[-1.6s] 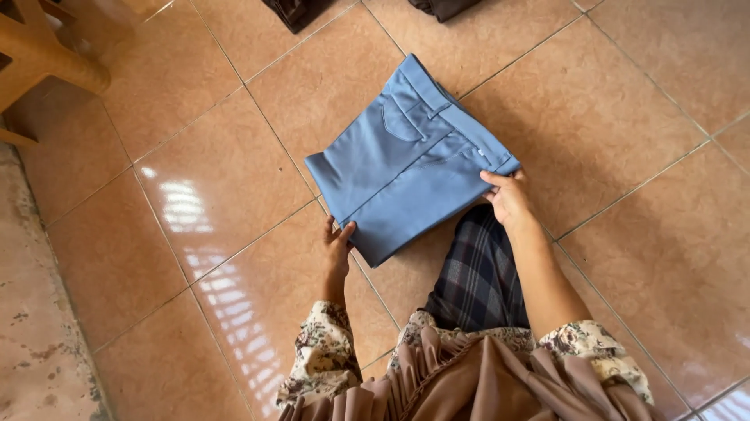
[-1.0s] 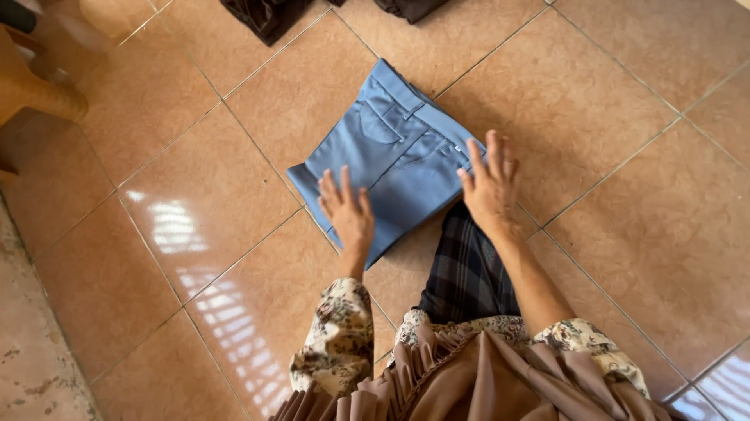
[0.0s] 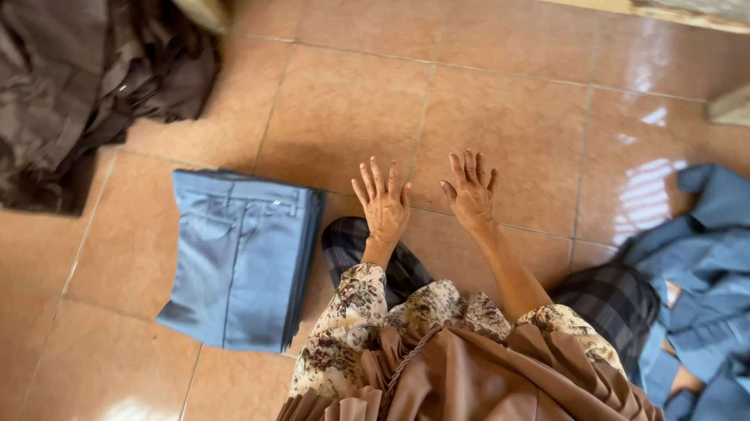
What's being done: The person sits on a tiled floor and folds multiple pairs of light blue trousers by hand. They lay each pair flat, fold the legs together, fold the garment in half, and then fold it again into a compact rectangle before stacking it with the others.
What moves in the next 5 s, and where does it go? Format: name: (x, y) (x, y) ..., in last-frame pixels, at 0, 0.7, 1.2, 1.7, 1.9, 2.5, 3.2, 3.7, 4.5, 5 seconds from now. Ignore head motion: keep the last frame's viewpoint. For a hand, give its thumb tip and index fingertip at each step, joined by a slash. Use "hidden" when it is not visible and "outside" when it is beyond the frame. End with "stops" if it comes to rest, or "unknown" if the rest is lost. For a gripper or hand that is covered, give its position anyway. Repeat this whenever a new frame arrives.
light blue trousers: hidden hidden outside outside outside outside outside outside (688, 261) (540, 171)
left hand: (408, 183)/(394, 161) (587, 211)/(584, 186) (709, 334)/(721, 313) (694, 332)/(691, 315) (687, 322)/(680, 309) (678, 299)/(701, 274) (720, 261)/(705, 244) (673, 160)/(638, 147) (500, 126)/(509, 113) (334, 105)/(341, 92)
right hand: (441, 183)/(452, 153) (599, 221)/(630, 203) (706, 325)/(739, 326) outside outside outside outside (638, 192)/(638, 183) (595, 250)/(595, 234) (470, 193)/(463, 174)

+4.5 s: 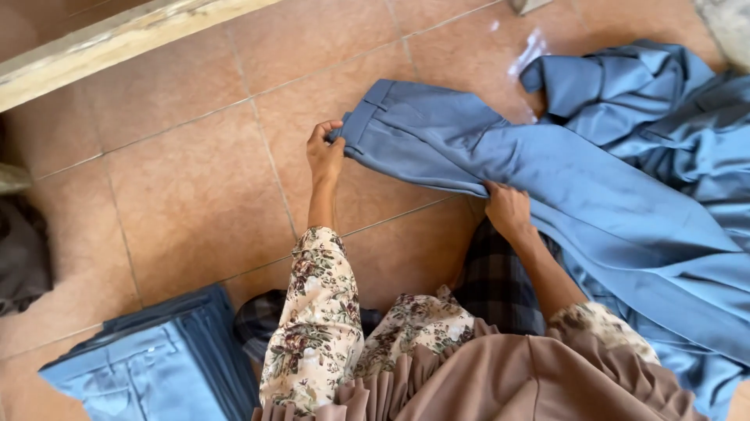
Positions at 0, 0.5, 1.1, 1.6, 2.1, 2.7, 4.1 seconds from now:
light blue trousers: (557, 181) (399, 159) (346, 186) (317, 196) (256, 182) (298, 211) (304, 214)
left hand: (337, 140)/(337, 123) (171, 203)/(169, 189) (298, 225)/(322, 248) (219, 234)/(232, 231) (105, 244)/(126, 232) (284, 252)/(284, 239) (319, 269)/(313, 261)
right hand: (489, 199)/(482, 184) (356, 208)/(340, 192) (344, 228)/(337, 226) (414, 207)/(408, 205) (452, 137)/(448, 133) (449, 213)/(452, 200) (456, 216)/(455, 199)

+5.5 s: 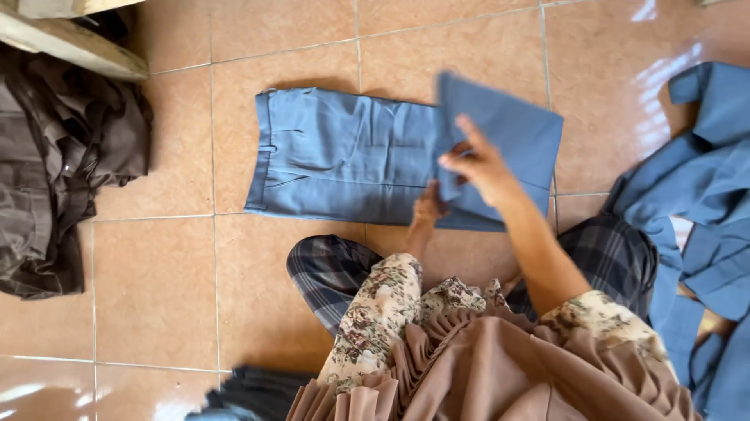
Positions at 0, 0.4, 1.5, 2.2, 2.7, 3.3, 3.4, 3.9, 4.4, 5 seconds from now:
light blue trousers: (404, 158) (401, 160) (473, 168) (465, 176) (431, 196) (425, 164) (438, 164) (437, 169) (397, 204) (181, 288)
left hand: (435, 181)/(442, 189) (398, 192)/(388, 181) (410, 177)/(423, 187) (411, 218)/(382, 206) (393, 222)/(402, 224) (448, 167)/(441, 162) (451, 200)/(452, 219) (422, 218)/(405, 219) (342, 235)/(336, 225) (168, 359)/(163, 354)
right hand: (447, 159)/(468, 123) (528, 180)/(542, 164) (431, 197)/(440, 162) (474, 242)/(495, 205) (481, 252)/(473, 211) (458, 236)/(463, 225) (464, 230)/(474, 223) (460, 229)/(458, 224) (474, 162)/(477, 158) (211, 223)/(217, 193)

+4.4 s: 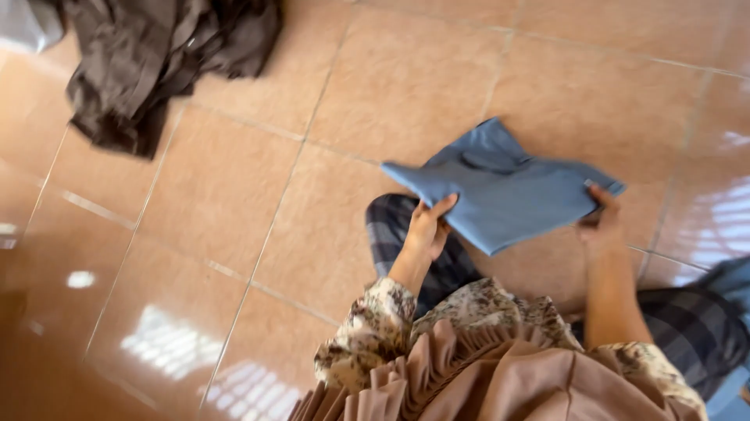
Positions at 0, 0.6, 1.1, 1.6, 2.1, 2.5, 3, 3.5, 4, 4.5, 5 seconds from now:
light blue trousers: (504, 193) (242, 187) (284, 212) (325, 198) stops
left hand: (456, 196)/(444, 186) (237, 239)/(227, 233) (305, 282)/(280, 285) (299, 223)/(269, 210) (377, 181)/(353, 155) (428, 172)/(409, 144) (521, 184)/(512, 151) (711, 303)/(734, 273) outside outside/(740, 224) (637, 139)/(632, 134)
right hand: (590, 187)/(592, 185) (334, 133)/(348, 108) (362, 178)/(370, 158) (334, 204)/(328, 180) (417, 174)/(421, 147) (469, 174)/(480, 147) (563, 192)/(587, 169) outside outside outside outside

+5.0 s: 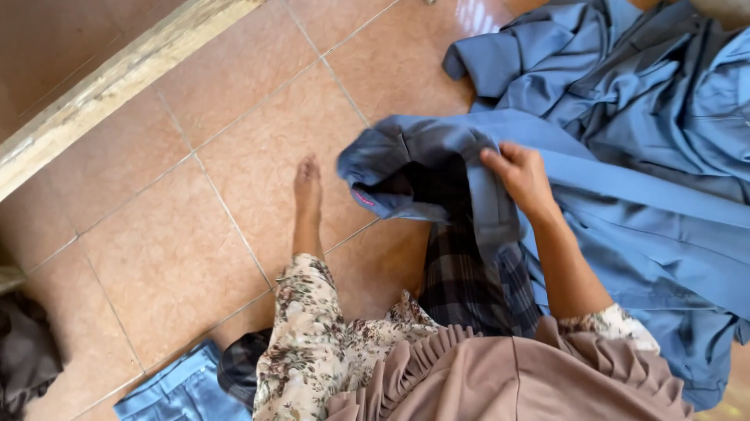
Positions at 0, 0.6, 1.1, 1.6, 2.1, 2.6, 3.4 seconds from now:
light blue trousers: (551, 175) (511, 175) (437, 151) (419, 212) (446, 223) (403, 199) (386, 229)
left hand: (317, 162)/(317, 156) (408, 231)/(365, 212) (288, 173)/(287, 180) (270, 232)/(285, 235) (322, 229)/(316, 245) (275, 201)/(279, 199) (233, 208)/(244, 215)
right hand: (480, 159)/(485, 165) (477, 224)/(460, 189) (423, 39)/(465, 62) (327, 158)/(329, 151) (342, 255)/(340, 250) (480, 159)/(466, 146) (359, 233)/(364, 237)

